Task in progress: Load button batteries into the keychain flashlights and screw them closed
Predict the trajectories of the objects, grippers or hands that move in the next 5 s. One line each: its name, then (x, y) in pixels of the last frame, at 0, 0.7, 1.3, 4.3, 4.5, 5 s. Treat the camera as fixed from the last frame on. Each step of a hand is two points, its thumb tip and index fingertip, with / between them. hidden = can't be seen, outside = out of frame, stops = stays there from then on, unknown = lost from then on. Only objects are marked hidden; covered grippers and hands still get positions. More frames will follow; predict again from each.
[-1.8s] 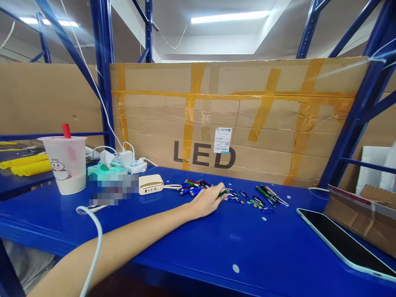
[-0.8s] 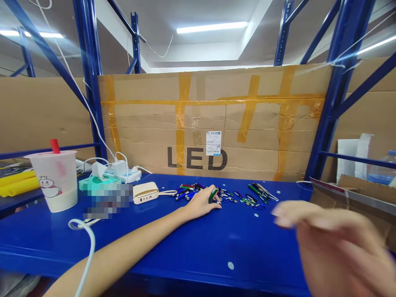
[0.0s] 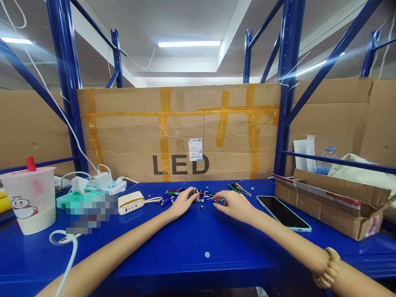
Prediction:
green keychain flashlight: (191, 194) (191, 197) (190, 205) hidden hidden (194, 198)
left hand: (199, 192)/(198, 197) (200, 200)/(198, 201) (196, 206)/(194, 198) (187, 214)/(191, 213) (194, 209)/(195, 203) (196, 198)/(198, 197)
right hand: (216, 203)/(213, 201) (216, 208)/(212, 206) (226, 214)/(222, 211) (229, 218)/(224, 210) (209, 218)/(207, 209) (200, 207)/(199, 206)

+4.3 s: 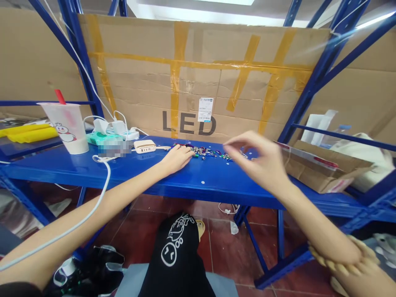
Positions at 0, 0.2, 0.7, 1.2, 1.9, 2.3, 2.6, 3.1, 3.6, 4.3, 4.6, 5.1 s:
left hand: (191, 157)/(194, 157) (196, 157)/(197, 154) (199, 149)/(201, 149) (199, 146)/(201, 144) (202, 145)/(205, 148) (201, 144)/(203, 145) (199, 141)/(200, 143) (198, 143)/(199, 142) (201, 145)/(204, 146) (204, 153)/(204, 155) (203, 155)/(204, 157) (204, 151)/(208, 151)
right hand: (225, 150)/(222, 147) (207, 163)/(207, 157) (201, 156)/(200, 157) (199, 162)/(197, 162) (204, 142)/(203, 143) (203, 145)/(201, 146) (203, 151)/(203, 147) (203, 156)/(204, 155) (207, 142)/(205, 141) (205, 153)/(208, 156) (205, 155)/(206, 161) (205, 148)/(205, 158)

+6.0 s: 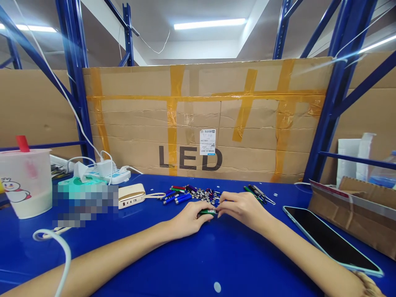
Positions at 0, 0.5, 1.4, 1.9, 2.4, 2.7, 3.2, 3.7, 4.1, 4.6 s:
green keychain flashlight: (207, 212) (208, 214) (208, 205) (206, 203) (202, 204) (206, 209) (209, 210) (208, 210) (208, 205) (204, 201)
left hand: (214, 214)/(219, 215) (211, 217)/(221, 203) (211, 214)/(221, 195) (213, 205)/(217, 205) (212, 203)/(215, 209) (215, 212)/(216, 214) (210, 213)/(219, 200) (209, 213)/(221, 203) (211, 208)/(216, 199) (210, 201)/(213, 203)
right hand: (219, 208)/(218, 211) (220, 213)/(221, 217) (211, 203)/(214, 221) (212, 201)/(217, 216) (214, 205)/(210, 204) (216, 207)/(215, 207) (217, 209)/(219, 213) (215, 208)/(218, 217) (213, 203)/(217, 213) (212, 203)/(213, 202)

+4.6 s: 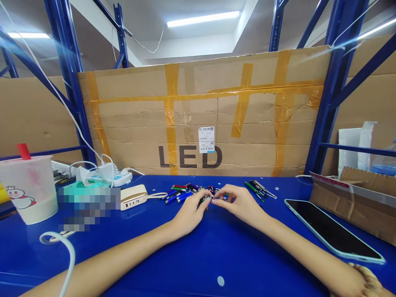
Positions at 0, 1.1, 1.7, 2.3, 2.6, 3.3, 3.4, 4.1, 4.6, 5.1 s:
green keychain flashlight: (205, 199) (213, 208) (211, 200) (197, 195) (204, 200) (213, 214) (214, 213) (211, 218) (206, 207) (210, 189)
left hand: (210, 198)/(214, 200) (210, 213)/(222, 200) (212, 204)/(218, 195) (205, 192)/(204, 189) (214, 201)/(212, 195) (220, 218)/(221, 211) (221, 220)/(220, 210) (218, 219)/(217, 210) (213, 208)/(213, 203) (213, 192)/(214, 187)
right hand: (213, 200)/(214, 199) (221, 204)/(219, 210) (217, 195)/(219, 204) (232, 194)/(237, 201) (228, 195)/(228, 195) (225, 202)/(222, 201) (225, 202)/(222, 201) (226, 202)/(222, 201) (222, 198)/(219, 195) (215, 183)/(203, 187)

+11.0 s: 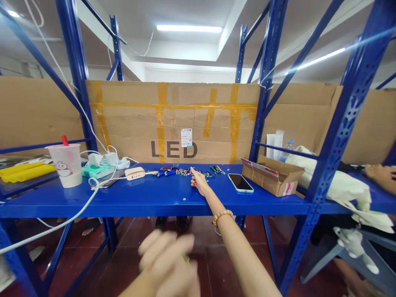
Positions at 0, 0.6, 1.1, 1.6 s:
left hand: (183, 204)/(182, 202) (181, 181)/(179, 176) (183, 180)/(184, 180) (185, 179)/(184, 181)

